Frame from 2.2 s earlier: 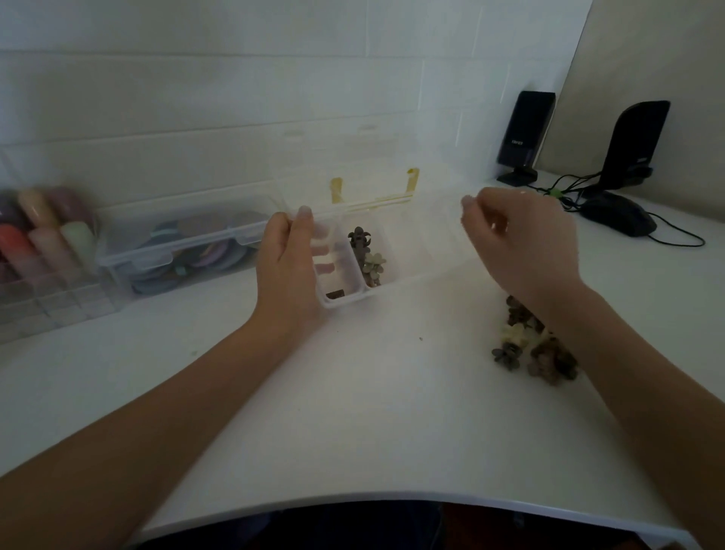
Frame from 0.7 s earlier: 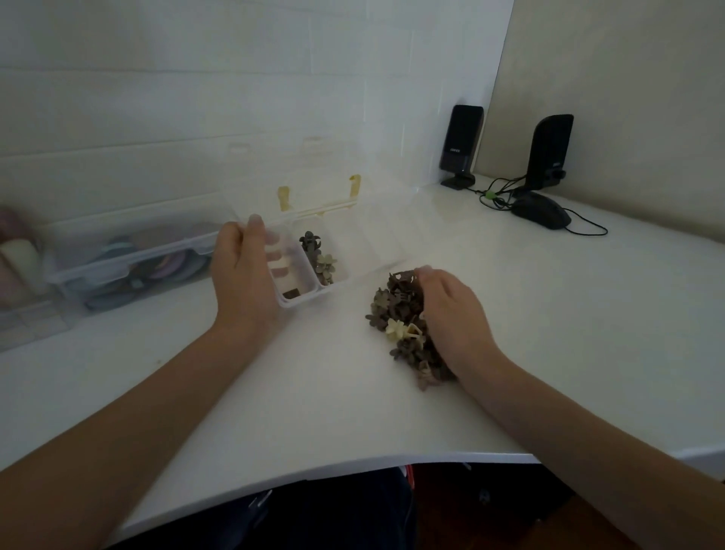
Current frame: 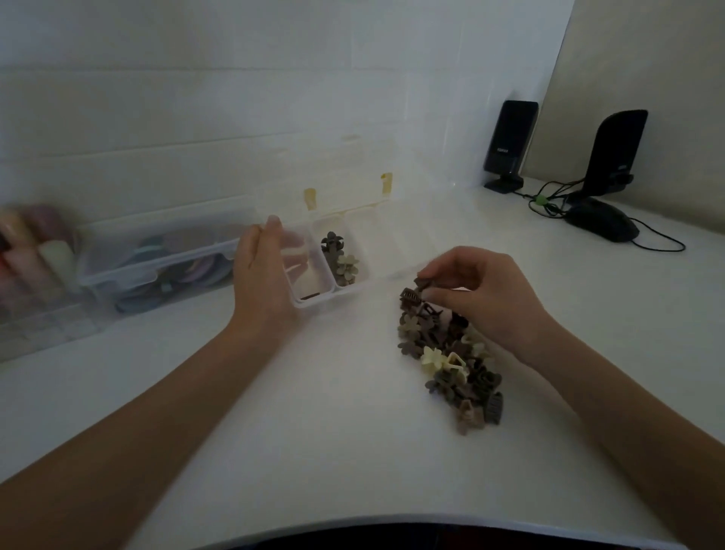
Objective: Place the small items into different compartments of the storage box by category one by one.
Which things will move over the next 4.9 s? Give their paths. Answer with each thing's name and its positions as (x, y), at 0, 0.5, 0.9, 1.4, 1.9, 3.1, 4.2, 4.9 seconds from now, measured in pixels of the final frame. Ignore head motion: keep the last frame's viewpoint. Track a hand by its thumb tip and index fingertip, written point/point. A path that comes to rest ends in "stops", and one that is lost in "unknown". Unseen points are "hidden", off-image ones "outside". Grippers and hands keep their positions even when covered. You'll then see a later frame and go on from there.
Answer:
clear compartment storage box with yellow handle: (365, 246) (374, 248) (372, 244) (367, 247) (364, 245) (386, 256) (363, 249) (381, 255)
brown rectangular hair clip: (424, 284) (366, 259) (313, 286) (313, 286) (313, 286) hidden hidden hidden
brown openwork hair clip: (410, 299) (410, 299) (410, 299) (410, 299) (395, 309) (308, 278) stops
taupe flower hair clip: (409, 328) (409, 328) (409, 328) (409, 328) (409, 328) (409, 328) hidden (358, 279)
left hand: (275, 218)/(290, 237) (290, 220)/(295, 240) (295, 221)/(300, 240) (283, 219)/(295, 241) (280, 220)/(293, 241) (298, 222)/(317, 243) (277, 219)/(286, 242) (299, 220)/(309, 241)
right hand: (421, 296)/(422, 279) (364, 268)/(381, 257) (350, 253)/(343, 255) (398, 276)/(408, 283) (382, 311)/(386, 300) (379, 256)/(370, 262) (352, 298)/(359, 292) (363, 267)/(352, 266)

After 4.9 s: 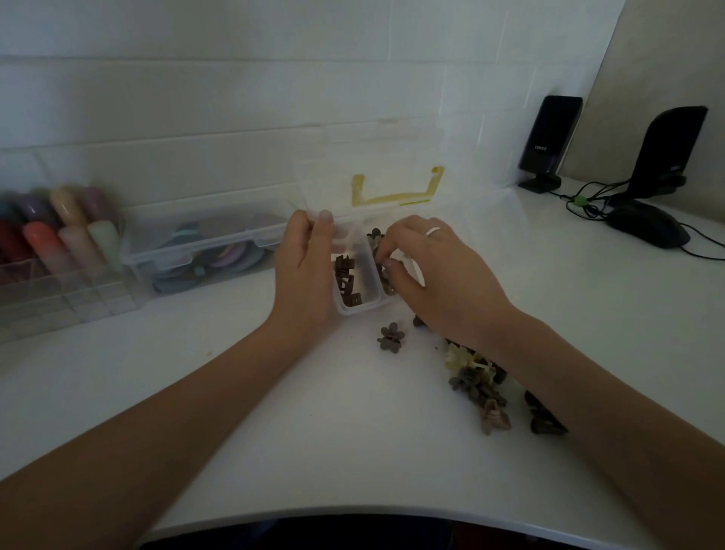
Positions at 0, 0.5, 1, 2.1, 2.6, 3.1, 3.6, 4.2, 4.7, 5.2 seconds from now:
clear compartment storage box with yellow handle: (410, 247) (408, 247) (397, 243) (412, 250) (410, 250) (375, 240) (393, 243) (393, 243) (390, 244) (382, 242)
gray-brown flower hair clip: (391, 338) (391, 338) (391, 338) (377, 241) (354, 238) stops
small brown claw clip: (419, 321) (419, 321) (419, 321) (419, 321) (419, 321) hidden hidden (411, 230) (395, 277) (395, 277)
dark brown hair clip: hidden hidden hidden hidden hidden hidden hidden (459, 312) (459, 312) (422, 300)
left hand: (330, 209)/(339, 230) (324, 209)/(334, 233) (310, 208)/(327, 233) (324, 210)/(339, 234) (316, 213)/(334, 235) (279, 219)/(303, 237) (302, 207)/(319, 228) (307, 211)/(307, 228) (299, 207)/(312, 227) (293, 206)/(308, 227)
right hand: (390, 259)/(380, 257) (406, 249)/(379, 242) (373, 303)/(386, 311) (387, 251)/(389, 247) (398, 237)/(387, 232) (394, 305)/(418, 302) (383, 272)/(387, 268) (420, 232)/(411, 217) (445, 246)/(427, 265) (428, 281)/(450, 288)

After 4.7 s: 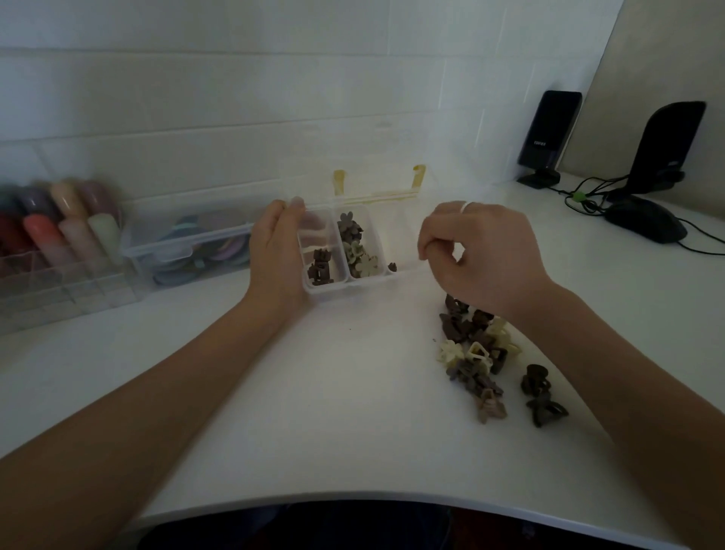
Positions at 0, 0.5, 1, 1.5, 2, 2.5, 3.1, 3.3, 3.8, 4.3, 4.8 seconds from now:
clear compartment storage box with yellow handle: (389, 237) (381, 235) (392, 236) (415, 244) (390, 242) (381, 240) (380, 241) (386, 239) (392, 237) stops
dark brown hair clip: (457, 305) (420, 293) (384, 280) (347, 268) hidden hidden hidden hidden hidden hidden hidden
dark rounded claw clip: hidden hidden hidden hidden hidden hidden (377, 271) (377, 261) (421, 212) (440, 211) (430, 249)
left hand: (298, 200)/(311, 220) (292, 199)/(307, 221) (304, 202)/(309, 220) (333, 206)/(339, 230) (307, 204)/(321, 232) (298, 209)/(314, 232) (298, 207)/(314, 228) (303, 201)/(319, 223) (306, 200)/(314, 222) (307, 207)/(301, 224) (310, 205)/(303, 219)
right hand: (443, 239)/(426, 258) (427, 274)/(448, 281) (366, 298)/(370, 292) (367, 266)/(358, 265) (403, 267)/(409, 280) (412, 282)/(444, 293) (379, 285)/(366, 234) (378, 279)/(362, 213) (419, 224)/(415, 196) (444, 196)/(446, 189) (428, 216)/(434, 213)

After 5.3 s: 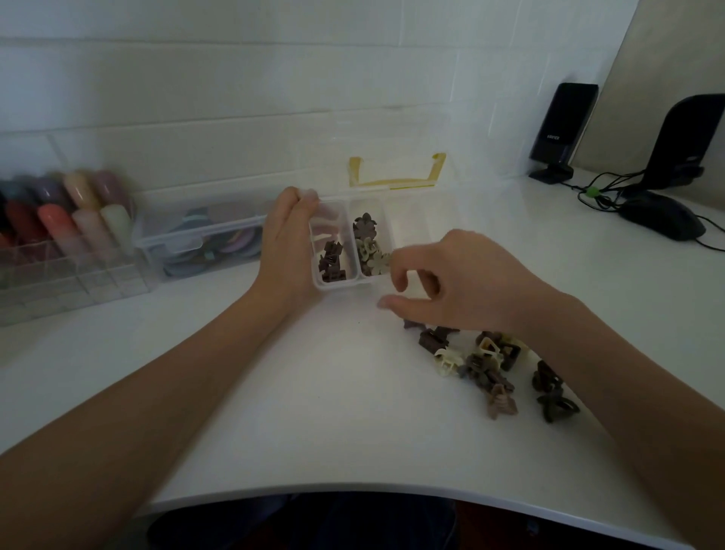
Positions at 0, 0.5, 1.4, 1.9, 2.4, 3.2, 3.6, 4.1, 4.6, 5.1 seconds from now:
clear compartment storage box with yellow handle: (402, 232) (400, 231) (396, 230) (394, 230) (394, 230) (394, 227) (394, 229) (395, 230) (423, 238) (428, 243)
dark brown rectangular hair clip: (433, 340) (433, 340) (433, 340) (433, 340) (433, 340) (433, 340) (433, 340) (419, 333) (429, 264) (438, 200)
left hand: (315, 196)/(317, 212) (315, 196)/(319, 213) (302, 192)/(312, 211) (300, 194)/(317, 216) (299, 192)/(317, 216) (301, 191)/(314, 211) (302, 190)/(316, 212) (304, 192)/(319, 213) (332, 205)/(333, 220) (334, 204)/(331, 219)
right hand: (377, 298)/(403, 287) (388, 313)/(404, 304) (474, 203)/(457, 203) (415, 314)/(438, 310) (437, 259)/(438, 261) (488, 218)/(470, 222) (390, 320)/(401, 305) (385, 310)/(402, 315) (413, 199)/(426, 202) (437, 199)/(435, 192)

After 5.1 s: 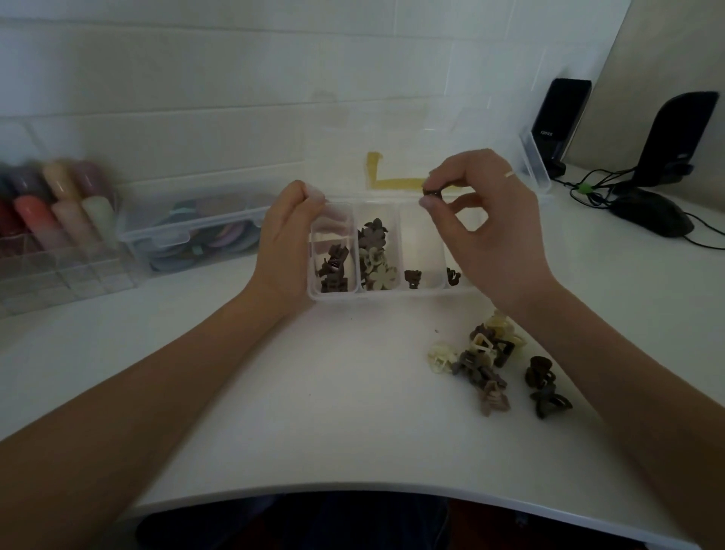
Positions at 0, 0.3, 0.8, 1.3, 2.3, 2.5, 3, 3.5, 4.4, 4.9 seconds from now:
clear compartment storage box with yellow handle: (421, 238) (422, 239) (435, 243) (423, 238) (398, 231) (401, 228) (410, 231) (410, 233) (422, 229) (420, 228)
dark brown rectangular hair clip: (433, 194) (418, 206) (351, 240) (341, 263) hidden hidden hidden hidden hidden hidden
beige claw clip: (497, 318) (497, 318) (497, 318) (497, 318) (497, 318) (494, 296) (542, 222) hidden hidden hidden
cream claw clip: hidden hidden hidden hidden hidden (447, 322) (447, 322) (447, 322) (429, 299) hidden
left hand: (326, 198)/(323, 212) (326, 198)/(320, 212) (341, 206)/(333, 225) (329, 201)/(334, 218) (303, 199)/(317, 208) (306, 201)/(312, 210) (321, 201)/(315, 199) (312, 205)/(316, 208) (335, 217)/(336, 203) (329, 214)/(331, 207)
right hand: (431, 193)/(429, 186) (416, 204)/(407, 199) (351, 245)/(360, 245) (432, 220)/(434, 261) (449, 280)/(440, 280) (473, 302)/(472, 298) (527, 224)/(546, 220) (489, 251)/(490, 256) (442, 292)/(426, 290) (428, 306)/(403, 281)

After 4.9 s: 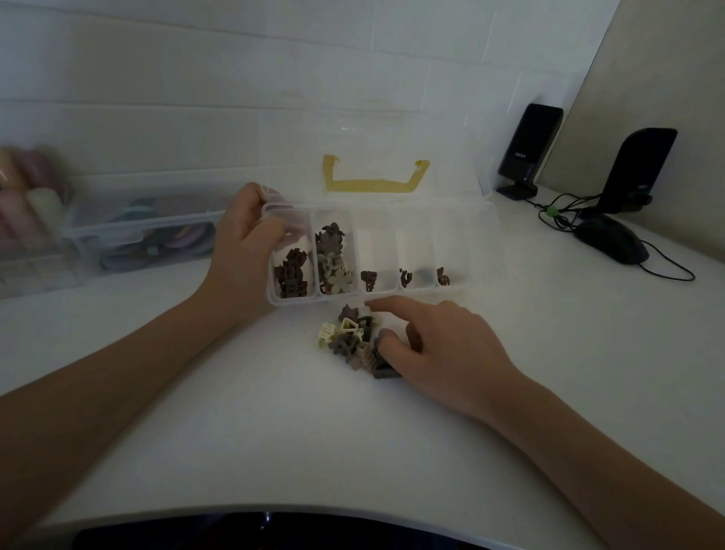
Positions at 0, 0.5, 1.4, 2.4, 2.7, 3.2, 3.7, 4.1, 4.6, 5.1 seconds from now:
cream claw clip: hidden hidden (470, 248) (468, 277) (468, 277) (468, 277) (468, 277) hidden hidden hidden
dark olive claw clip: (411, 356) (411, 356) (411, 356) (418, 353) (439, 275) (421, 278) (405, 281) (405, 281) (405, 281) hidden
mauve-gray claw clip: hidden hidden (385, 342) (385, 342) (385, 342) (385, 342) (382, 322) (454, 255) (445, 250) (400, 259)
left hand: (288, 222)/(289, 216) (292, 223)/(296, 217) (279, 232)/(287, 215) (273, 232)/(285, 214) (276, 234)/(285, 216) (279, 233)/(285, 221) (277, 237)/(287, 215) (279, 235)/(288, 216) (279, 236)/(285, 219) (286, 233)/(290, 220)
right hand: (379, 322)/(359, 295) (366, 327)/(342, 317) (482, 242)/(479, 237) (408, 358)/(404, 348) (418, 282)/(439, 269) (394, 304)/(410, 309) (375, 323)/(375, 315) (459, 254)/(447, 243) (452, 269)/(446, 256) (413, 268)/(414, 258)

